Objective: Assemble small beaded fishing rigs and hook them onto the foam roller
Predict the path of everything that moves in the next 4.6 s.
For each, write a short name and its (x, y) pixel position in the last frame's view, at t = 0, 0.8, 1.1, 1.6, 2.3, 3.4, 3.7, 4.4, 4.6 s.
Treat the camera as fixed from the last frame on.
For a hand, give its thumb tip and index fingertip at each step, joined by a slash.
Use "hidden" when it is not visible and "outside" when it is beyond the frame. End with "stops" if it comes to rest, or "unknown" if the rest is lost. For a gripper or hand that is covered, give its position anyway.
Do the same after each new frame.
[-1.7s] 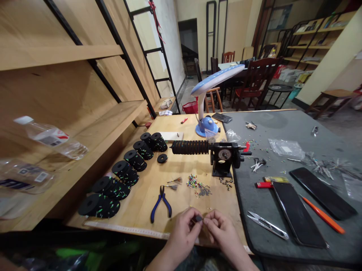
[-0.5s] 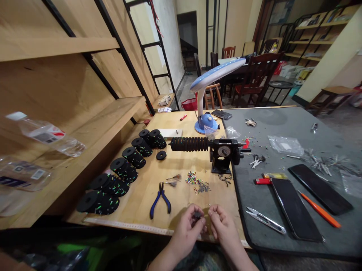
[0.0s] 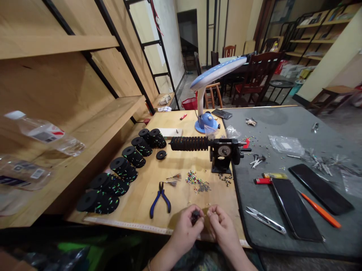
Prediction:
bundle of dark rubber line stoppers: (196, 215) (193, 203) (184, 196) (192, 209) (193, 211) (198, 217) stops
left hand: (204, 219)/(203, 219) (200, 204)/(196, 206) (191, 198)/(188, 200) (202, 212)/(197, 216) (200, 214)/(197, 218) (199, 217)/(203, 223) (197, 218)/(205, 217) (205, 217)/(207, 224) (205, 218)/(207, 224)
right hand: (209, 209)/(209, 217) (209, 222)/(212, 227) (210, 218)/(214, 224) (205, 212)/(208, 220) (206, 212)/(208, 220) (204, 217)/(202, 221) (204, 216)/(203, 217) (206, 211)/(211, 214) (208, 208)/(212, 212)

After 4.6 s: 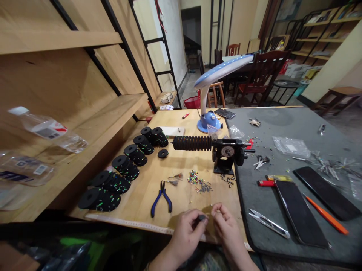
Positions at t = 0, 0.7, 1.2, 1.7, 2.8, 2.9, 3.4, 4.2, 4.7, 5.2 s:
bundle of dark rubber line stoppers: (201, 218) (196, 215) (194, 205) (187, 199) (185, 198) (186, 199) (183, 198) (182, 204) (179, 207) (180, 208)
left hand: (207, 219)/(209, 225) (205, 216)/(205, 219) (197, 204)/(203, 205) (191, 197)/(196, 197) (191, 197)/(194, 197) (192, 197)/(195, 198) (189, 198)/(192, 197) (189, 203)/(193, 203) (187, 206)/(191, 206) (187, 207)/(191, 205)
right hand: (211, 209)/(214, 213) (208, 212)/(209, 217) (208, 219)/(209, 226) (207, 217)/(208, 223) (206, 217)/(204, 210) (204, 216)/(203, 211) (208, 215)/(207, 203) (201, 220)/(196, 210) (214, 214)/(214, 197) (198, 221)/(193, 217)

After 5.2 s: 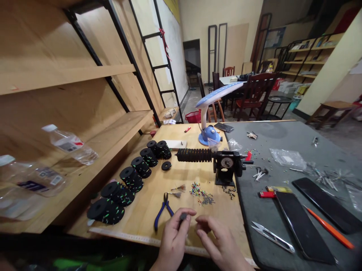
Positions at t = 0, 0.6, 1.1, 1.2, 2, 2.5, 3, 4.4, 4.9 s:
bundle of dark rubber line stoppers: (183, 217) (185, 209) (186, 211) (189, 211) (201, 218) (172, 180) (168, 187) stops
thin fishing line with beads: hidden hidden (214, 222) (214, 221) (212, 219) (216, 218) (226, 218) (211, 224) (204, 223)
left hand: (190, 215)/(194, 215) (188, 207)/(192, 204) (193, 208)/(197, 207) (197, 210)/(201, 212) (210, 216)/(211, 223) (174, 183)/(177, 181) (173, 185)/(172, 184) (205, 214)/(203, 213) (202, 213)/(201, 214)
right hand: (200, 232)/(196, 227) (208, 231)/(211, 244) (216, 223)/(218, 233) (217, 222)/(218, 233) (213, 219)/(208, 209) (217, 217)/(219, 227) (229, 217)/(227, 225) (212, 225)/(210, 235) (203, 226)/(205, 238)

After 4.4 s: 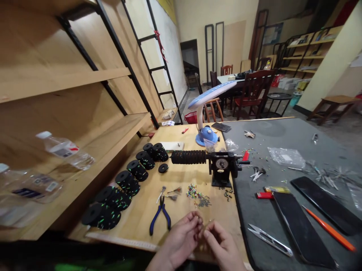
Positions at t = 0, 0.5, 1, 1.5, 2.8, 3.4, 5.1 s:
thin fishing line with beads: (205, 228) (198, 227) (197, 225) (197, 225) (198, 222) (193, 220) hidden
left hand: (198, 218)/(198, 216) (196, 217)/(196, 218) (196, 217)/(195, 217) (196, 216)/(195, 217) (198, 219)/(198, 220) (192, 212)/(190, 217) (160, 230)/(167, 236)
right hand: (205, 229)/(204, 239) (197, 230)/(200, 242) (196, 232)/(199, 242) (196, 231)/(200, 243) (198, 223)/(199, 233) (193, 220)/(196, 229) (172, 234)/(167, 226)

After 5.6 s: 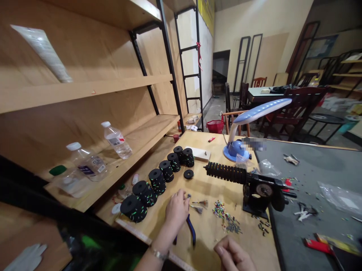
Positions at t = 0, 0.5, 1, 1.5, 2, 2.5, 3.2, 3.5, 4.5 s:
bundle of dark rubber line stoppers: (187, 196) (187, 198) (209, 245) (206, 243) (207, 245) (209, 249) stops
thin fishing line with beads: hidden (218, 244) (219, 251) (220, 258) (218, 255) (218, 250) (218, 253) (216, 261) (215, 257)
left hand: (186, 200)/(188, 197) (187, 200)/(190, 201) (216, 249)/(213, 252) (213, 245)/(211, 249) (214, 249)/(212, 250) (215, 253)/(212, 258) (215, 252)/(212, 257) (214, 251)/(210, 254) (215, 254)/(208, 260)

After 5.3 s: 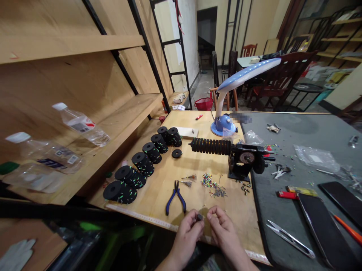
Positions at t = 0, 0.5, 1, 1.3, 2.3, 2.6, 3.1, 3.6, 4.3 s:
bundle of dark rubber line stoppers: (199, 218) (194, 213) (184, 198) (194, 212) (195, 216) stops
thin fishing line with beads: (208, 215) (204, 217) (212, 217) (208, 217) (207, 218) (205, 221) (203, 220) stops
left hand: (205, 220)/(200, 225) (202, 213)/(201, 215) (191, 199)/(189, 202) (200, 214)/(196, 217) (202, 215)/(198, 223) (204, 218)/(200, 224) (202, 215)/(199, 223) stops
right hand: (209, 212)/(210, 218) (202, 218)/(207, 224) (210, 222)/(214, 228) (207, 218)/(210, 224) (207, 217)/(209, 225) (205, 218)/(207, 226) (201, 217)/(208, 228) stops

